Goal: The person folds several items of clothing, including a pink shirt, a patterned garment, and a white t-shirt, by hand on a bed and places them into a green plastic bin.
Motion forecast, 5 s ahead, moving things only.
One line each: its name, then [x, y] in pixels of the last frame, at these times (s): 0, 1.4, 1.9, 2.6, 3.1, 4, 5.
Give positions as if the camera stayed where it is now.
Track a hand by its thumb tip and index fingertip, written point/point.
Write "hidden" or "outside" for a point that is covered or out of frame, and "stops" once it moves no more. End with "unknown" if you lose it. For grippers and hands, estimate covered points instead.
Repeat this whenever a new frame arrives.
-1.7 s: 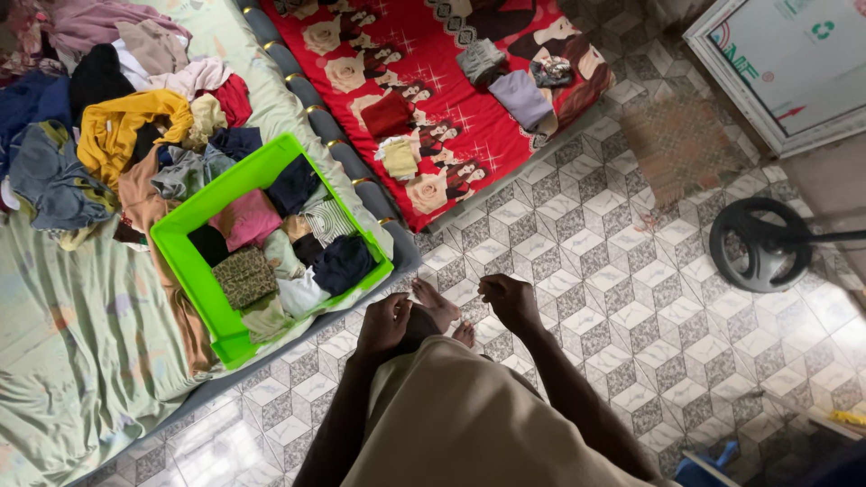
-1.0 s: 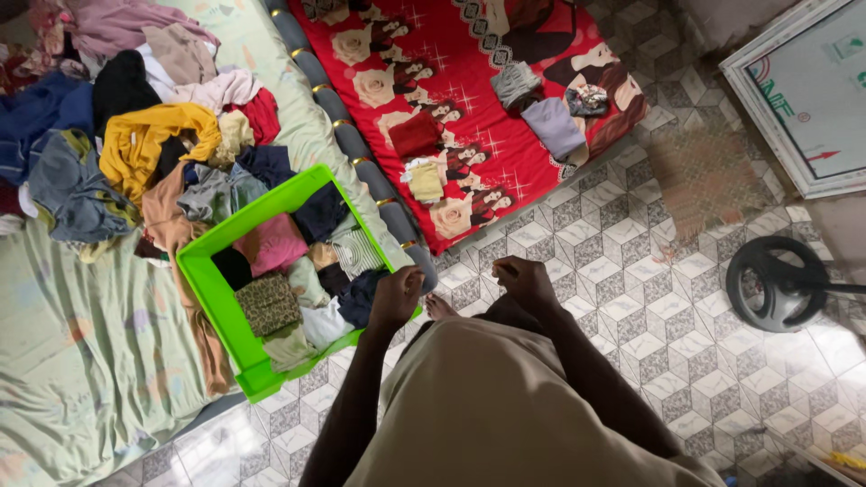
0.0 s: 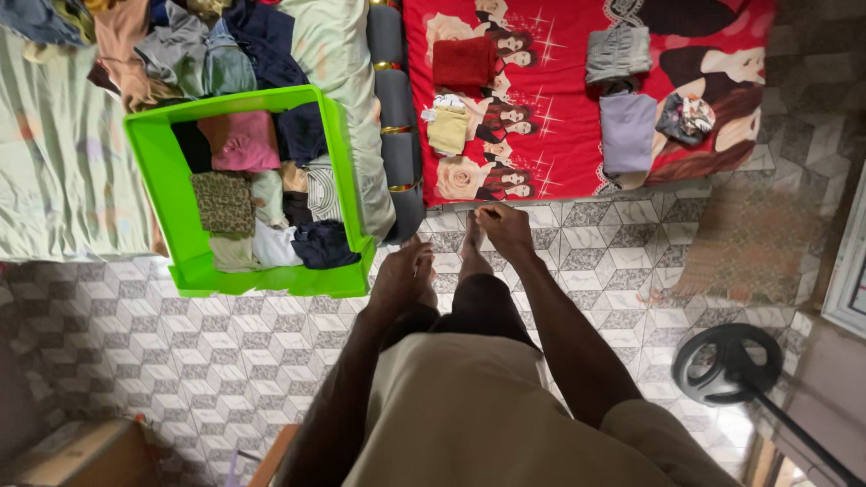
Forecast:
pale yellow garment: [448, 131] [434, 141] [430, 146] [336, 268] [286, 321] [300, 337] [298, 337]
left hand: [430, 260]/[430, 248] [440, 271]/[438, 266] [431, 252]/[427, 239] [357, 265]/[368, 248] [285, 303]/[297, 281] [302, 315]/[314, 303] [300, 315]/[313, 304]
right hand: [480, 213]/[479, 211] [442, 149]/[454, 152] [433, 161]/[442, 157] [355, 294]/[351, 280] [308, 300]/[320, 272] [302, 293]/[309, 287] [298, 294]/[313, 295]

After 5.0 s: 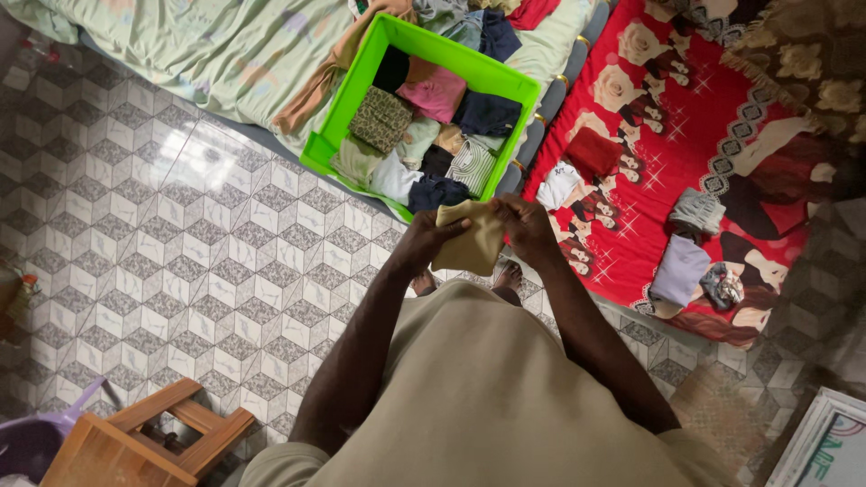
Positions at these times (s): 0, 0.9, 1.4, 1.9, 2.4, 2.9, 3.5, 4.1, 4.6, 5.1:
pale yellow garment: [468, 235] [458, 222] [452, 210] [468, 199] [449, 196] [453, 193] [469, 204] [437, 195] [425, 186] [438, 191]
left hand: [467, 224]/[471, 225] [450, 209]/[456, 210] [435, 198]/[444, 190] [443, 197]/[450, 198] [424, 188]/[452, 187] [430, 192]/[459, 190] [423, 192]/[437, 197] [434, 201]/[438, 198] [422, 188]/[427, 191] [433, 183]/[439, 176]
right hand: [493, 203]/[488, 216] [490, 192]/[489, 184] [478, 203]/[476, 208] [476, 204]/[483, 196] [462, 239]/[451, 214] [454, 213]/[466, 194] [520, 184]/[514, 186] [455, 199]/[463, 188] [430, 221]/[428, 199] [451, 190]/[453, 189]

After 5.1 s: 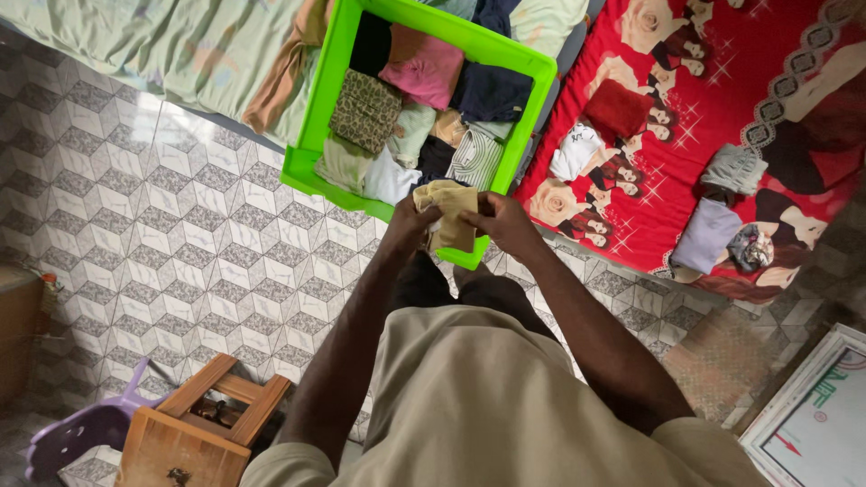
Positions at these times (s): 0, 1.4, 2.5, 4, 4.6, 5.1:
pale yellow garment: [448, 214] [445, 146] [445, 141] [461, 140] stops
left hand: [441, 208]/[447, 194] [433, 147]/[433, 140] [438, 164]/[443, 131] [414, 211]/[390, 221] [415, 213]/[390, 221] [432, 220]/[407, 225]
right hand: [464, 216]/[464, 205] [458, 148]/[462, 146] [430, 164]/[454, 136] [523, 246]/[533, 245] [512, 254]/[521, 257] [534, 276]/[536, 279]

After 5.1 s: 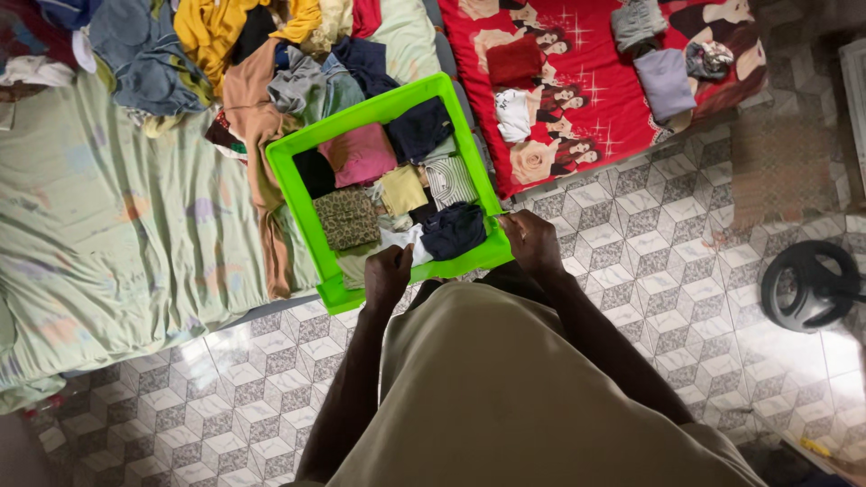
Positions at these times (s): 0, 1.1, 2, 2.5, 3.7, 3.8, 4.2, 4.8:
white garment with black lettering: [513, 115] [513, 115] [485, 133] [479, 139] [559, 129] [563, 140] [552, 195] [515, 254]
left hand: [412, 246]/[401, 262] [536, 180]/[528, 192] [532, 189]/[526, 200] [523, 201]/[520, 208] [578, 143]/[530, 132] [586, 138]/[552, 125] [547, 192]/[542, 183] [486, 260]/[493, 250]
right hand: [502, 221]/[506, 222] [546, 149]/[548, 147] [484, 150]/[500, 134] [474, 150]/[495, 134] [551, 152]/[570, 137] [553, 173]/[570, 154] [571, 202]/[580, 199] [559, 244]/[547, 239]

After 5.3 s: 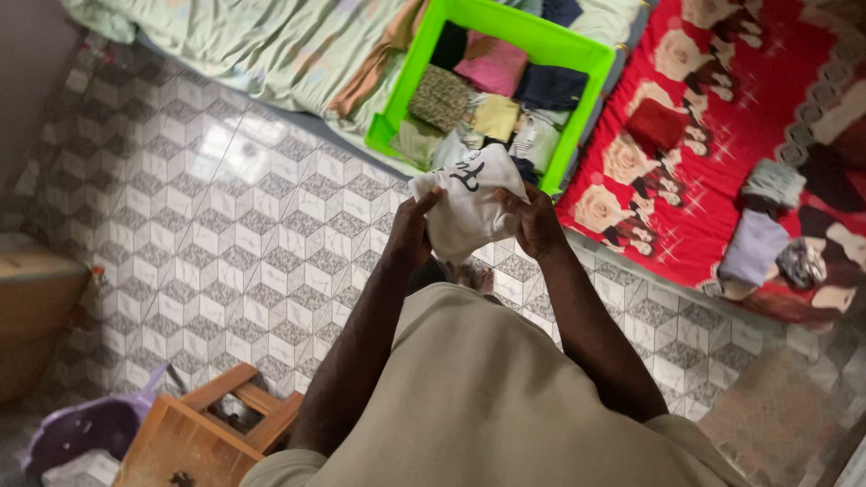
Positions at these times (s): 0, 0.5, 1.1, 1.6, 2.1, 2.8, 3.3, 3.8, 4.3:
white garment with black lettering: [468, 202] [339, 153] [221, 101] [173, 39] outside outside outside outside [238, 0]
left hand: [435, 190]/[449, 188] [320, 169]/[323, 159] [196, 117]/[163, 101] [163, 42]/[142, 23] outside outside outside outside outside
right hand: [501, 195]/[497, 187] [382, 148]/[370, 141] [219, 93]/[228, 83] [195, 49]/[203, 48] [160, 0]/outside outside outside outside outside

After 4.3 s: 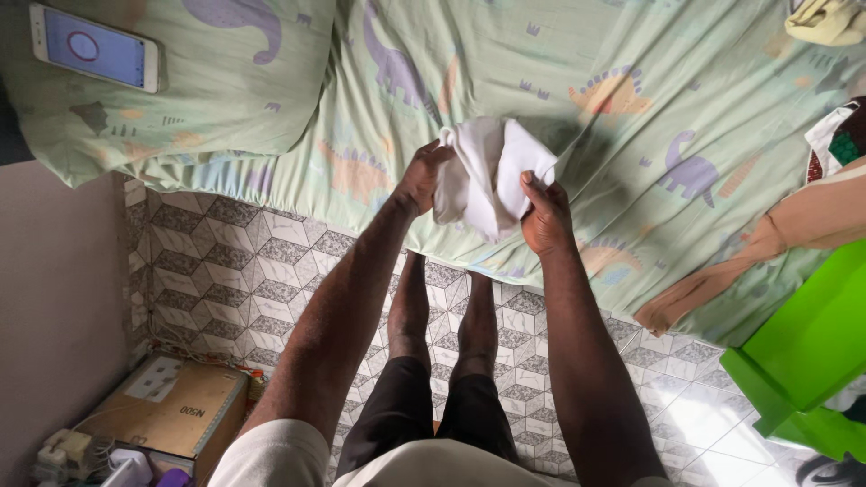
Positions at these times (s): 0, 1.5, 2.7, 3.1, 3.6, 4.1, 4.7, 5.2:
white garment with black lettering: [492, 173] [489, 162] [483, 191] [488, 179] [496, 183] stops
left hand: [455, 149]/[470, 139] [400, 175]/[396, 156] [435, 261]/[439, 262] [450, 187]/[449, 179] [486, 199]/[488, 163] [479, 193]/[472, 153] [446, 182]/[422, 138] [442, 189]/[405, 180]
right hand: [525, 180]/[526, 169] [519, 180]/[530, 173] [500, 276]/[502, 272] [524, 201]/[531, 192] [495, 198]/[513, 171] [484, 201]/[505, 162] [521, 208]/[566, 173] [516, 207]/[562, 172]

